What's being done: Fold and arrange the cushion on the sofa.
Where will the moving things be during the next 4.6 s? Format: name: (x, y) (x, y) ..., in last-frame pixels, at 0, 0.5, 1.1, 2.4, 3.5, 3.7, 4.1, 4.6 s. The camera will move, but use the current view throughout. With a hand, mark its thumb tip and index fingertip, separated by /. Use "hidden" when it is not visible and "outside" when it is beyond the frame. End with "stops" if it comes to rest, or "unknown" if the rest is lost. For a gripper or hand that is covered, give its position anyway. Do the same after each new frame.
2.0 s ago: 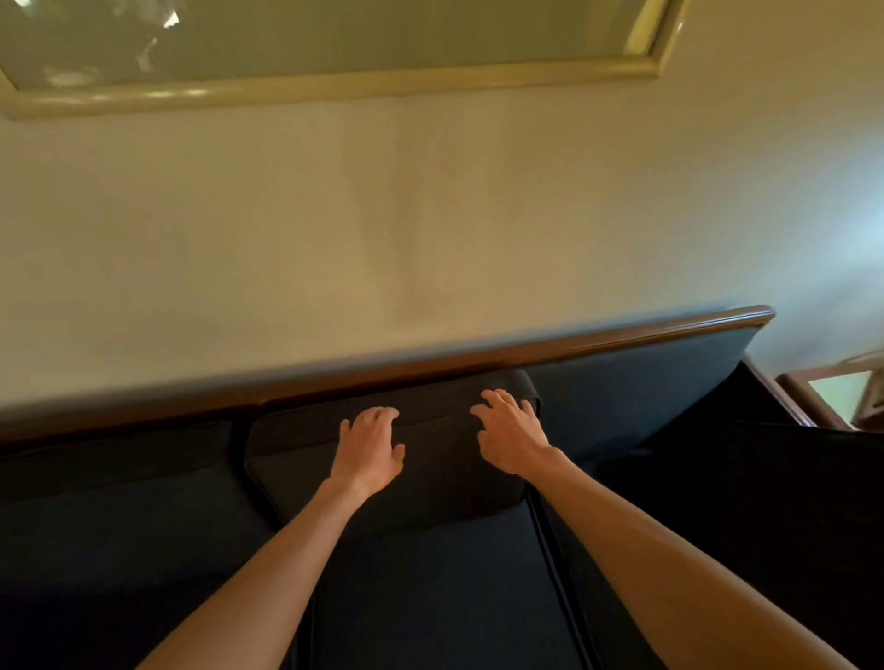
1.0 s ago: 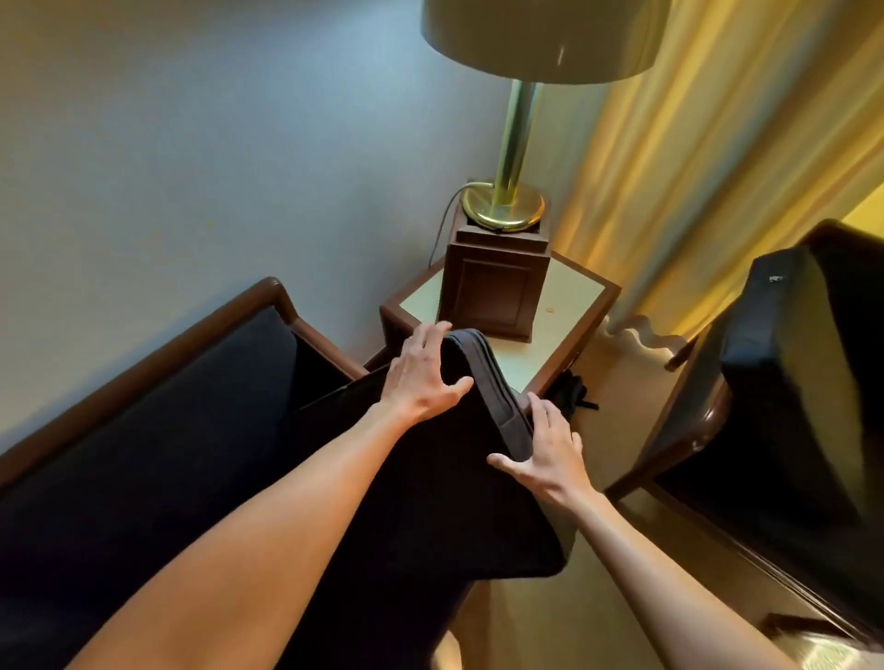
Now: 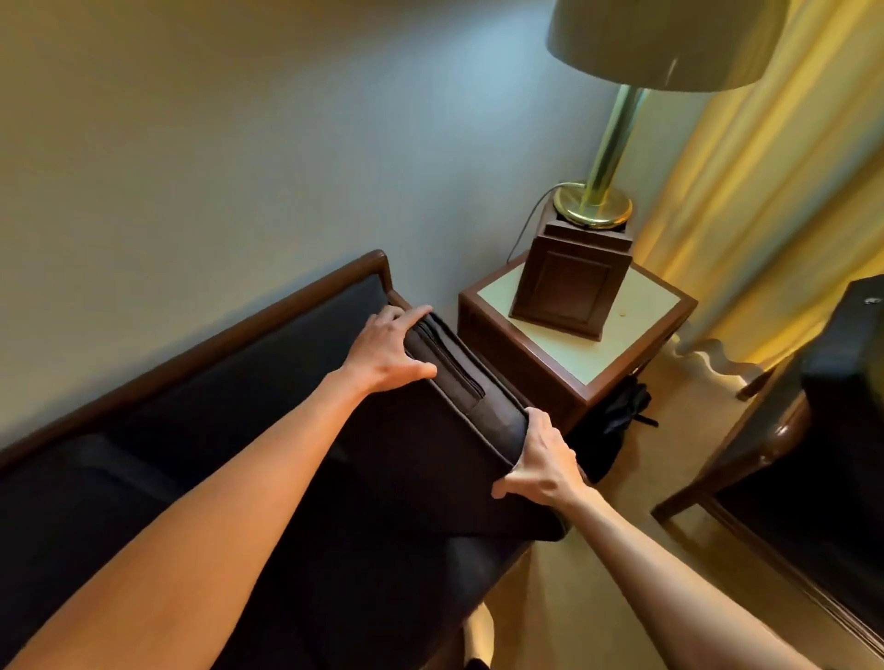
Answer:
black sofa back cushion: (428, 449) (347, 471) (357, 465) (373, 489) (325, 425) (320, 407) (310, 388) (305, 384)
left hand: (433, 366)/(425, 305) (271, 481)/(246, 389) (335, 470)/(309, 381) (231, 554)/(174, 479) (248, 451)/(236, 403) (253, 434)/(238, 387) (245, 406)/(228, 361) (253, 392)/(239, 362)
right hand: (488, 492)/(521, 417) (405, 469)/(404, 382) (357, 427)/(319, 353) (326, 511)/(308, 441) (359, 396)/(320, 356) (355, 377)/(315, 337) (359, 359)/(318, 328) (341, 337)/(307, 322)

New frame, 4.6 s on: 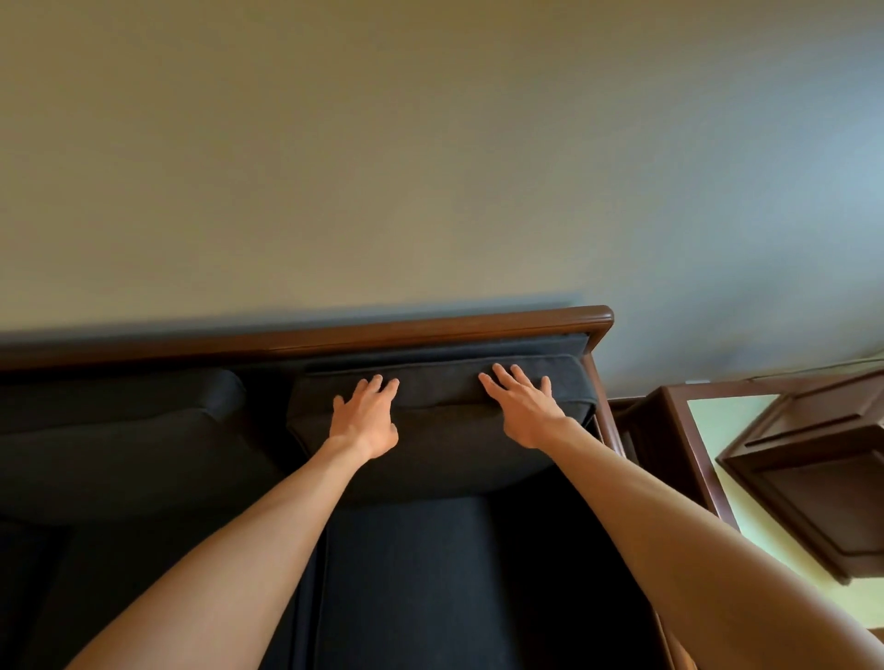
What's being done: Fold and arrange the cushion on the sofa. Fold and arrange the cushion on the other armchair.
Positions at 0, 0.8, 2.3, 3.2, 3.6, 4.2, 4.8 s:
black sofa back cushion: (442, 421) outside hidden hidden hidden hidden hidden

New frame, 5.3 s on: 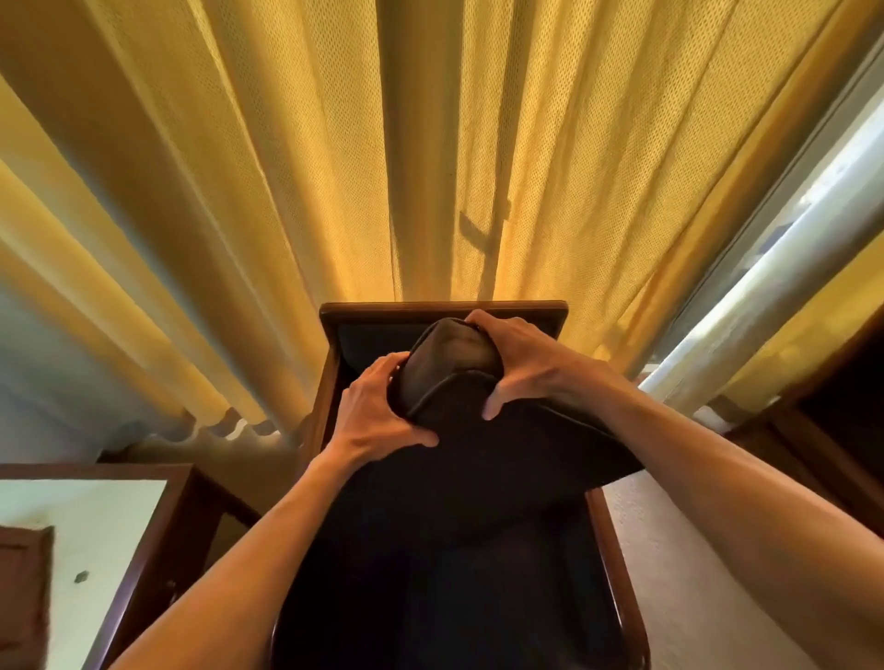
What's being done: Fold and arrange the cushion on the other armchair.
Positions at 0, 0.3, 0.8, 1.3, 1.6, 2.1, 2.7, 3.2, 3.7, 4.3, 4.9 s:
black armchair back cushion: (463, 449) (480, 463) (465, 452) (442, 427) (443, 371) (454, 381) (448, 348) (447, 350) (454, 354) (449, 350) (442, 386)
left hand: (440, 433)/(413, 356) (502, 464)/(484, 394) (453, 474)/(436, 403) (420, 435)/(425, 372) (428, 390)/(437, 342) (435, 408)/(445, 364) (425, 380)/(434, 329) (382, 376)/(371, 330) (398, 374)/(414, 339) (401, 358)/(406, 332) (1, 355)/(15, 347)
right hand: (480, 415)/(463, 335) (560, 447)/(539, 382) (509, 440)/(486, 379) (508, 422)/(504, 365) (507, 391)/(508, 346) (511, 409)/(508, 366) (476, 376)/(461, 330) (513, 367)/(519, 325) (514, 371)/(528, 339) (522, 366)/(521, 329) (137, 355)/(146, 339)

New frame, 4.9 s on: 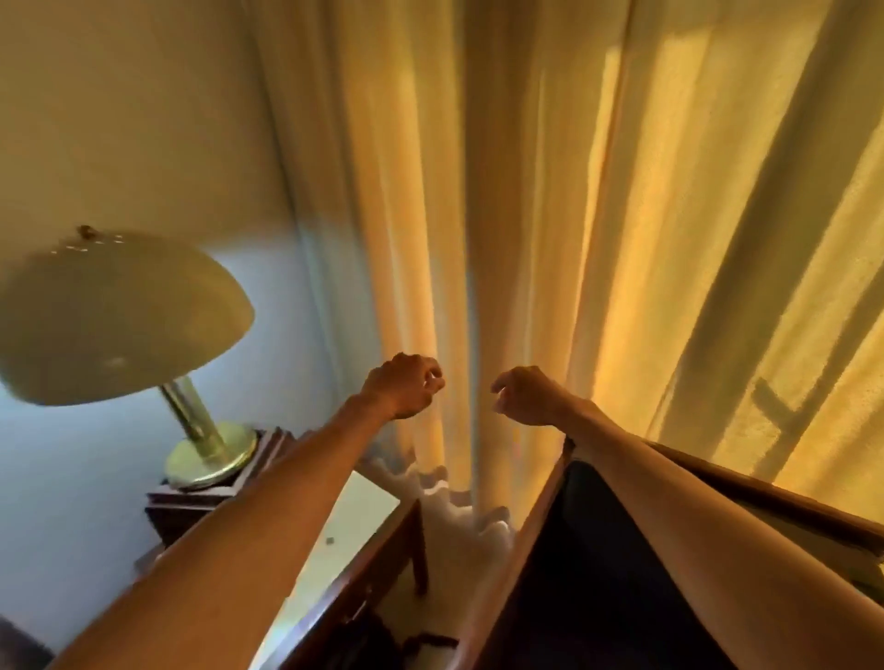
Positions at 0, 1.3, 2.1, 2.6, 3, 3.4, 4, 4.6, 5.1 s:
left hand: (442, 377)/(440, 374) outside outside outside unknown
right hand: (492, 404)/(493, 395) outside outside outside outside outside outside outside unknown

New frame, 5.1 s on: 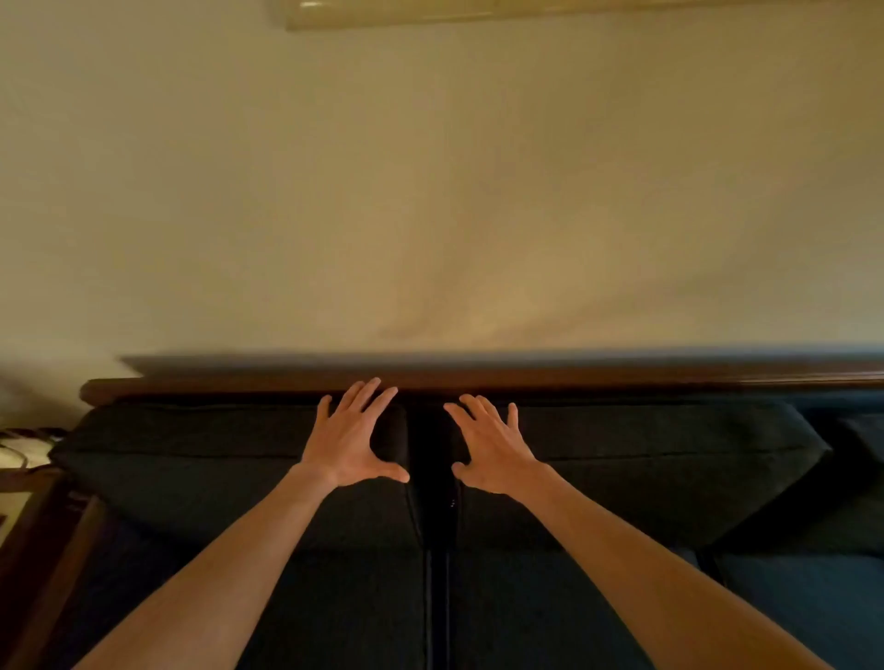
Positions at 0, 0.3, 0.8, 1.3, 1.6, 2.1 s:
black sofa back cushion: (242, 470) (242, 470) (258, 488) (261, 478) (270, 474) (262, 474)
left hand: (412, 474)/(392, 383) (242, 489)/(253, 393) (177, 512)/(192, 436) (231, 515)/(221, 422) (155, 508)/(136, 418) (116, 516)/(96, 435)
right hand: (452, 465)/(448, 398) (338, 483)/(349, 397) (344, 515)/(355, 438) (277, 514)/(260, 430) (331, 470)/(352, 412) (343, 482)/(348, 422)

